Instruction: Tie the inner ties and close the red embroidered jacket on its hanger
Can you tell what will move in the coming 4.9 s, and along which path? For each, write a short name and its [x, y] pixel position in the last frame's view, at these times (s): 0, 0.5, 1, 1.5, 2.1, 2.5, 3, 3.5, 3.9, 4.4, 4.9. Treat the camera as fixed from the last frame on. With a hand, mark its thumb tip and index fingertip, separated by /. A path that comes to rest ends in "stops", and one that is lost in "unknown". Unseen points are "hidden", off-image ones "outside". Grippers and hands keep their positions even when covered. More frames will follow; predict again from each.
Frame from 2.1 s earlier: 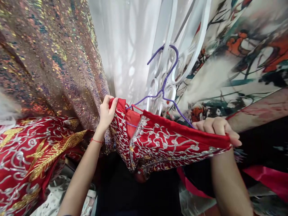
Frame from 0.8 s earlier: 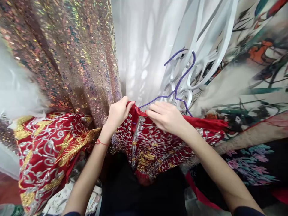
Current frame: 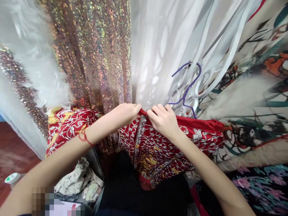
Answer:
red skirt with silver embroidery: [164, 147] [162, 135] [161, 131] [164, 136] [164, 136] [166, 136] [167, 136] [166, 134] [164, 133] [162, 131] [167, 133]
left hand: [139, 115]/[136, 116] [140, 102]/[142, 101] [142, 109]/[144, 109] [142, 109]/[144, 110] [143, 109]/[144, 109] [143, 110]/[145, 110] [144, 110]/[146, 109] [144, 109]/[146, 108] [144, 108]/[145, 110] [145, 102]/[151, 104] [143, 113]/[151, 105]
right hand: [149, 113]/[148, 114] [148, 107]/[145, 107] [146, 134]/[145, 132] [134, 134]/[134, 140] [133, 132]/[132, 137] [133, 136]/[133, 140] [134, 134]/[135, 138] [135, 127]/[133, 131] [137, 115]/[135, 119] [141, 108]/[139, 112] [146, 115]/[150, 107]

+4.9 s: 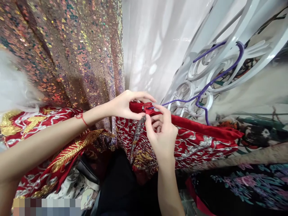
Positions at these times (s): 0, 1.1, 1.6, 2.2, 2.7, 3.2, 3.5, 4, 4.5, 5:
red skirt with silver embroidery: [180, 143] [177, 144] [177, 144] [179, 145] [178, 145] [194, 150] [178, 146] stops
left hand: [145, 116]/[155, 104] [131, 150]/[131, 146] [141, 135]/[138, 128] [135, 136]/[139, 133] [135, 127]/[133, 125] [135, 133]/[131, 136] [135, 136]/[131, 142] [138, 141]/[132, 147] [133, 139]/[130, 133] [137, 139]/[137, 135]
right hand: [149, 117]/[153, 107] [155, 149]/[146, 156] [142, 140]/[140, 132] [136, 139]/[133, 141] [138, 141]/[134, 139] [165, 142]/[160, 116] [147, 142]/[142, 145] [134, 135]/[136, 135] [140, 142]/[139, 155] [137, 137]/[134, 137]

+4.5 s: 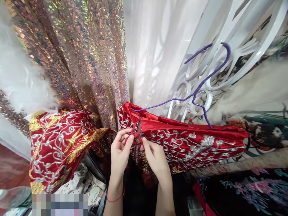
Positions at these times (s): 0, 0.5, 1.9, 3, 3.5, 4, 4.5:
red skirt with silver embroidery: [178, 146] [179, 146] [187, 144] [189, 146] [189, 146] [186, 145] [188, 147]
left hand: [134, 135]/[132, 131] [138, 136]/[139, 133] [130, 114]/[130, 114] [148, 137]/[143, 137] [147, 134]/[139, 134] [133, 115]/[131, 117] [127, 110]/[126, 108]
right hand: [142, 139]/[141, 153] [139, 135]/[136, 134] [164, 117]/[159, 121] [145, 132]/[137, 133] [144, 127]/[138, 125] [157, 120]/[154, 120] [166, 115]/[160, 115]

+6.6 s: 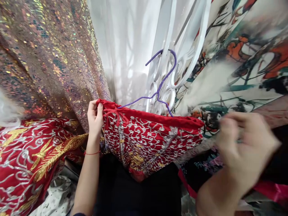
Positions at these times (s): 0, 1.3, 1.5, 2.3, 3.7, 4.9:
red skirt with silver embroidery: [148, 137] [145, 134] [147, 133] [152, 135] [150, 134] [159, 141]
red jacket with gold embroidery: [34, 162] [34, 162] [34, 162] [34, 162] [34, 162] [20, 175]
left hand: [101, 103]/[101, 103] [101, 110]/[103, 111] [103, 108]/[106, 109] [104, 108]/[106, 110] [102, 111]/[104, 111] unknown
right hand: [227, 121]/[221, 119] [193, 113]/[192, 123] [196, 114]/[194, 123] [197, 117]/[196, 127] [195, 117]/[196, 125] [37, 192]/[18, 186]

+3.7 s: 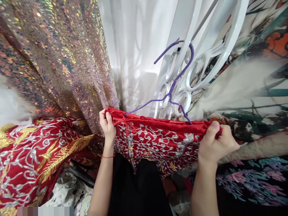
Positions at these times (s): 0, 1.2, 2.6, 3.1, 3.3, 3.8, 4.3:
red skirt with silver embroidery: [158, 139] [168, 147] stops
red jacket with gold embroidery: [36, 157] [13, 185] outside outside outside outside outside
right hand: [214, 124]/[214, 134] [42, 194]/[25, 187] [89, 165]/[103, 168] [106, 163]/[113, 153] [120, 153]/[121, 145] [93, 170]/[91, 170] [60, 215]/outside

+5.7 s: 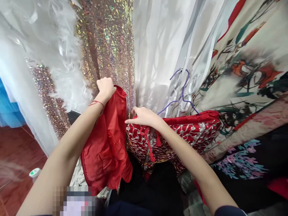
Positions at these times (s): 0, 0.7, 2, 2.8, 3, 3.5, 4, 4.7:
red skirt with silver embroidery: [176, 135] [175, 133] [189, 138] [187, 132] [187, 131] [188, 133] [188, 133] [181, 131]
red jacket with gold embroidery: [107, 144] [134, 138] [149, 124] [146, 131] [153, 122] [146, 133] [149, 129] [139, 121]
left hand: [117, 85]/[111, 84] [138, 115]/[134, 115] [169, 94]/[170, 102] [156, 106]/[153, 108] [161, 125]/[153, 106] [133, 124]/[131, 121] [142, 119]/[135, 115] [135, 101]/[135, 104]
right hand: [126, 121]/[132, 115] [157, 90]/[155, 90] [179, 121]/[171, 122] [194, 108]/[198, 114] [195, 104]/[198, 110] [190, 110]/[192, 116] [189, 110]/[185, 111] [197, 108]/[195, 113]

